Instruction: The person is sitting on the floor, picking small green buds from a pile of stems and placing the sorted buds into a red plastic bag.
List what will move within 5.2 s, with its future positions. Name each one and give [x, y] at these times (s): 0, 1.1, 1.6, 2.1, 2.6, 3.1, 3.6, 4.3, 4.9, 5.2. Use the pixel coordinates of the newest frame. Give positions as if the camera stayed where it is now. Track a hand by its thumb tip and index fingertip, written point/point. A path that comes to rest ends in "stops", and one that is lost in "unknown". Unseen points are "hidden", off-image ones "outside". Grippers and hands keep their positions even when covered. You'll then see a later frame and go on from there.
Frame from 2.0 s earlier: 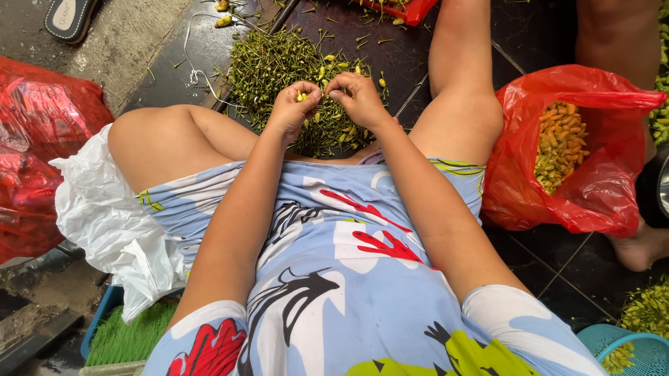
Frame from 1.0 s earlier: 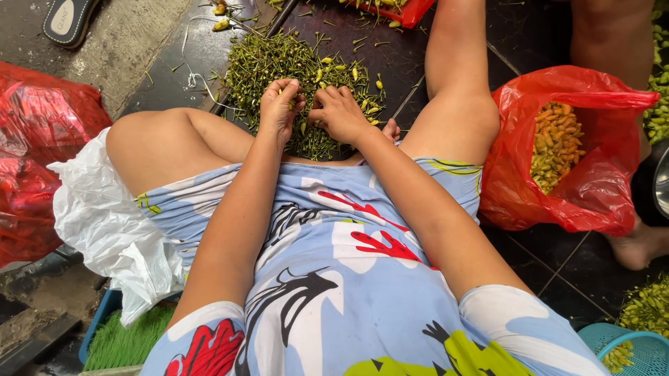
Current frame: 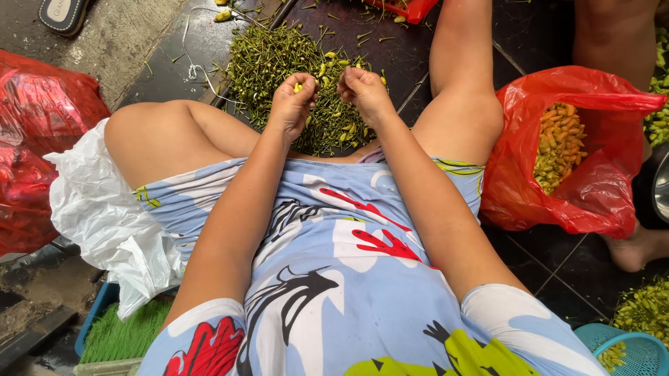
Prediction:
handful of yellow-green chili buds: [299, 90] [291, 91] [308, 99] [294, 83] [308, 92] [315, 96] stops
left hand: [316, 82]/[312, 80] [311, 83]/[304, 78] [318, 85]/[316, 86] [304, 71]/[303, 69] [332, 87]/[327, 80] [323, 79]/[326, 84] [327, 84]/[331, 84] [335, 101]/[333, 100] [292, 70]/[328, 75] [293, 72]/[329, 75]
right hand: [344, 67]/[341, 83] [332, 103]/[332, 99] [337, 68]/[337, 75] [331, 84]/[329, 74] [336, 89]/[334, 91] [337, 86]/[334, 88] [343, 77]/[339, 81] [343, 111]/[339, 115] [313, 102]/[317, 97] [321, 104]/[319, 94]

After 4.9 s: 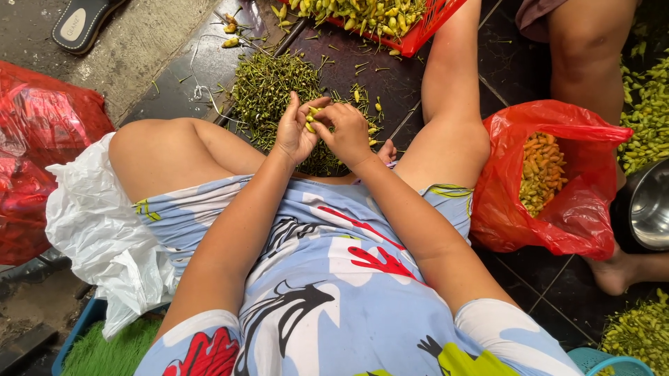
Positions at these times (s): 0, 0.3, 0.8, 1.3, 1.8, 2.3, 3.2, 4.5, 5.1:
handful of yellow-green chili buds: [310, 121] [313, 120] [308, 119] [299, 119] [311, 116] [290, 111] [307, 115] [295, 111] [295, 111]
left hand: [292, 92]/[326, 98] [293, 94]/[327, 98] [303, 103]/[313, 102] [294, 97]/[306, 99] [328, 112]/[326, 108] [285, 86]/[290, 88] [325, 109]/[323, 107] [294, 90]/[296, 88] [313, 100]/[308, 101]
right hand: [312, 123]/[316, 118] [319, 124]/[318, 115] [336, 99]/[338, 95] [350, 99]/[356, 94] [327, 97]/[329, 104] [314, 127]/[315, 120] [326, 100]/[324, 99] [344, 118]/[337, 106] [325, 111]/[328, 107]

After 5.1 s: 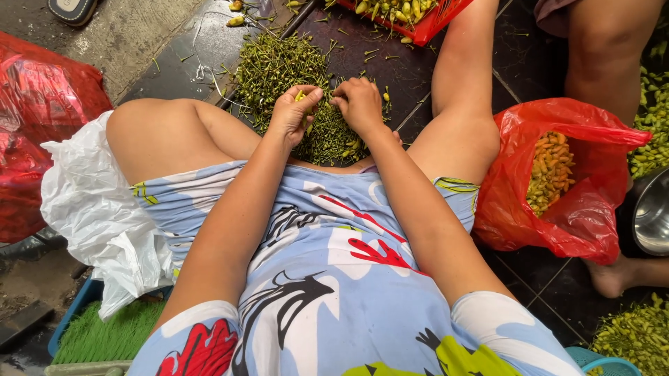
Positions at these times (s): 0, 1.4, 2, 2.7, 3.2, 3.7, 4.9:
handful of yellow-green chili buds: [302, 99] [306, 105] [306, 106] [294, 98] [303, 96] [295, 94] [616, 199]
left hand: [321, 88]/[315, 89] [309, 85]/[314, 83] [309, 75]/[311, 83] [294, 73]/[298, 73] [324, 89]/[319, 91] [309, 81]/[308, 87] [362, 156]/[361, 153]
right hand: [332, 100]/[335, 96] [336, 85]/[330, 87] [324, 89]/[323, 100] [311, 136]/[305, 130] [324, 96]/[322, 86] [319, 113]/[327, 116] outside/[655, 184]

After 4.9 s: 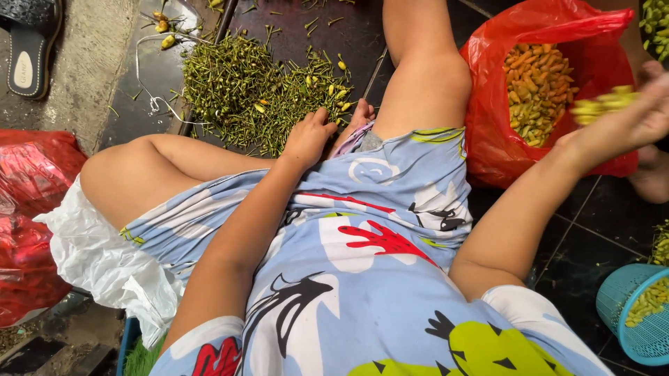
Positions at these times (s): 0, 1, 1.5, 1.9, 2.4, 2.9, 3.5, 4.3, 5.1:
small handful of green chili buds: hidden hidden [290, 101] [257, 94] [273, 94] [267, 98] [260, 102] hidden [273, 103]
left hand: [331, 137]/[330, 134] [284, 109]/[275, 92] [292, 105]/[290, 100] [259, 94]/[256, 94] [277, 91]/[272, 88] [282, 100]/[279, 96] [279, 97]/[272, 99] [261, 87]/[260, 89] [288, 93]/[283, 91]
right hand: [668, 82]/[648, 72] [293, 93]/[291, 82] [287, 83]/[292, 96] [281, 97]/[278, 90] [281, 91]/[285, 89] [283, 83]/[284, 88] [280, 103]/[282, 101] [289, 107]/[294, 100] [282, 85]/[286, 85]

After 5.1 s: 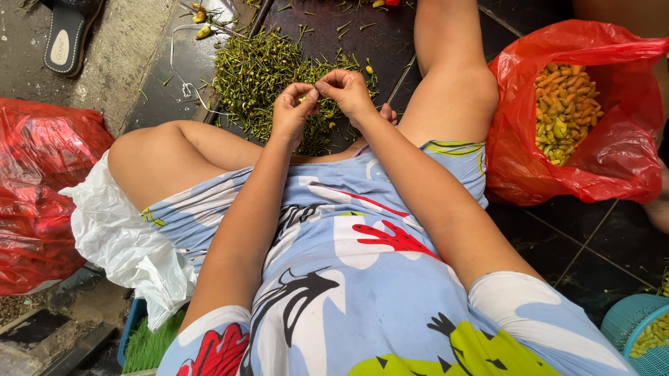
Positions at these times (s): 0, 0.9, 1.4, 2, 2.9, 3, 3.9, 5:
small handful of green chili buds: [302, 99] [280, 90] [281, 95] [285, 94] [293, 92] [289, 91] [294, 96] hidden
left hand: [318, 91]/[313, 88] [280, 81]/[276, 74] [283, 80]/[278, 76] [275, 79]/[269, 78] [305, 86]/[305, 87] [303, 86]/[297, 86] [307, 87]/[303, 85] [315, 85]/[316, 84]
right hand: [313, 82]/[317, 82] [321, 127]/[313, 131] [334, 91]/[323, 64] [312, 111]/[311, 105] [321, 76]/[320, 75] [352, 65]/[342, 49] [310, 91]/[319, 92] [317, 91]/[300, 77]

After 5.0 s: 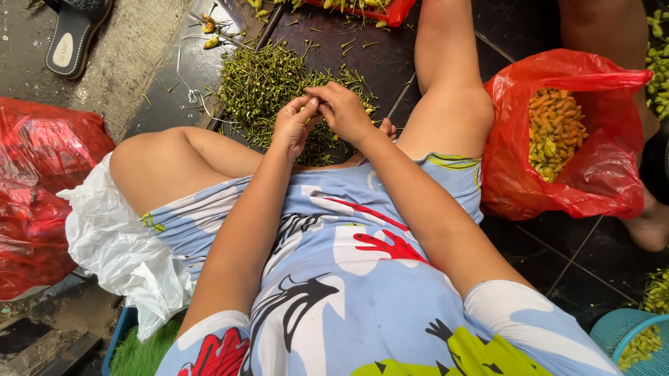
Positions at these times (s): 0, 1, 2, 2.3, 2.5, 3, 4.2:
small handful of green chili buds: hidden [304, 116] [261, 93] [264, 99] [272, 98] [291, 103] [279, 95]
left hand: [317, 98]/[317, 97] [311, 99]/[310, 95] [254, 73]/[254, 74] [259, 76]/[256, 78] [291, 87]/[284, 84] [309, 99]/[304, 98] [292, 82]/[290, 87]
right hand: [319, 104]/[303, 89] [339, 95]/[339, 91] [296, 109]/[295, 104] [292, 113]/[295, 109] [300, 98]/[301, 94] [303, 91]/[306, 94] [297, 87]/[300, 98]

